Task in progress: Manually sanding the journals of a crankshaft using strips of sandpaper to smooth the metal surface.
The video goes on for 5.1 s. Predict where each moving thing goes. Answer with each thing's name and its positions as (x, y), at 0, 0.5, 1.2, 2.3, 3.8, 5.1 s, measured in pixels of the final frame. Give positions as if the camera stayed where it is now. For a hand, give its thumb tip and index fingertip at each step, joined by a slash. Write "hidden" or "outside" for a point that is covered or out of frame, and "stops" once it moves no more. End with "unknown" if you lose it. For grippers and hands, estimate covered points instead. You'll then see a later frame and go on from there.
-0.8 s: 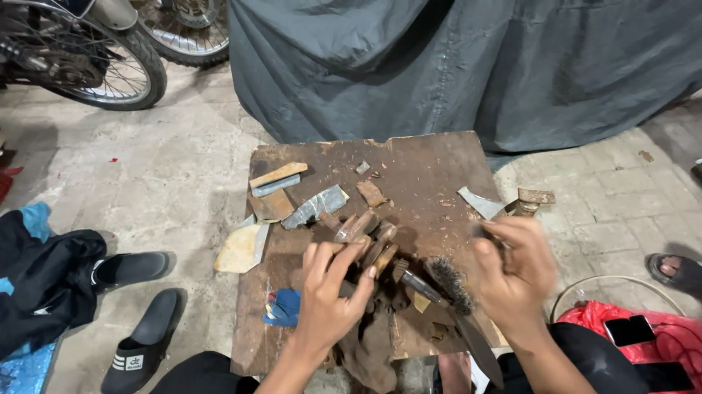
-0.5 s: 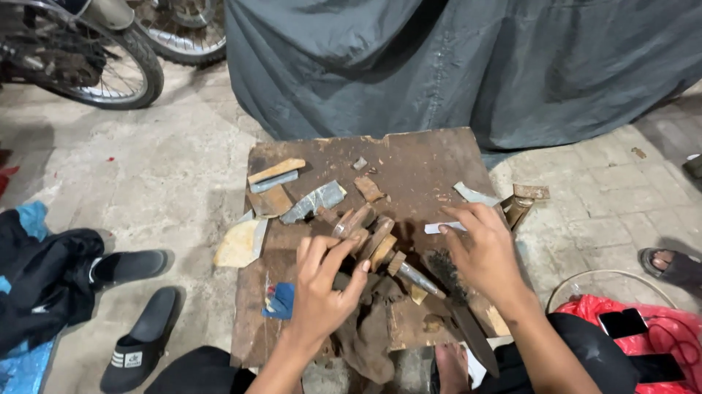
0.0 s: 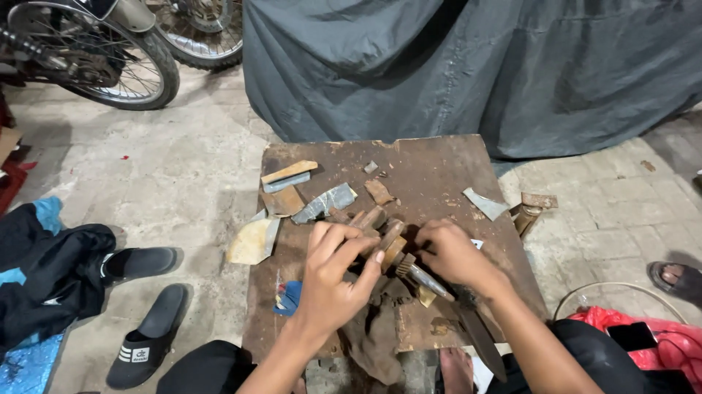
small folded brown sandpaper piece: (423, 247) (431, 232) (410, 264) (389, 284) (394, 282) (438, 292)
dirty brown rag: (374, 337) (374, 337) (372, 316) (376, 316) (392, 326) (391, 323)
left hand: (378, 255)/(378, 243) (382, 264)/(382, 248) (374, 308)/(371, 286) (382, 288)/(392, 276) (387, 285)/(395, 274) (359, 307)/(371, 292)
right hand: (427, 257)/(417, 247) (437, 232)/(433, 226) (413, 274)/(411, 263) (397, 290)/(392, 288) (400, 285)/(393, 282) (449, 298)/(442, 293)

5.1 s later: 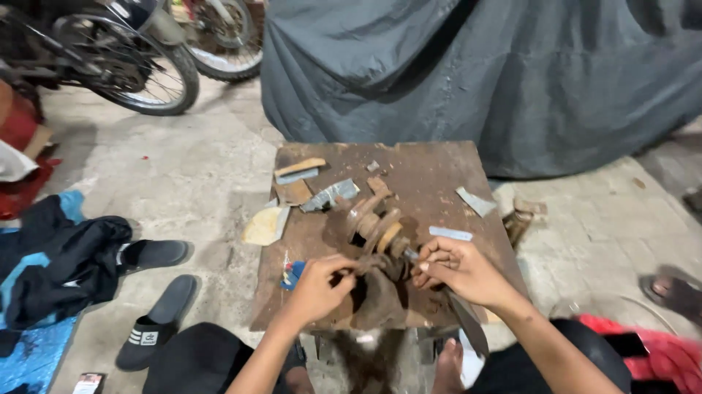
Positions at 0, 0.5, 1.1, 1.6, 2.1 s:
rusty crankshaft: (378, 228) (378, 228) (371, 236) (367, 236) (366, 233)
small folded brown sandpaper piece: (418, 264) (425, 231) (389, 231) (383, 236) (381, 228)
left hand: (348, 280)/(358, 267) (343, 252)/(351, 231) (389, 266)/(374, 209) (377, 254)/(367, 211) (375, 250)/(364, 212)
right hand: (428, 269)/(421, 265) (426, 232)/(426, 211) (398, 231)/(391, 234) (392, 245)/(384, 232) (391, 237)/(383, 223)

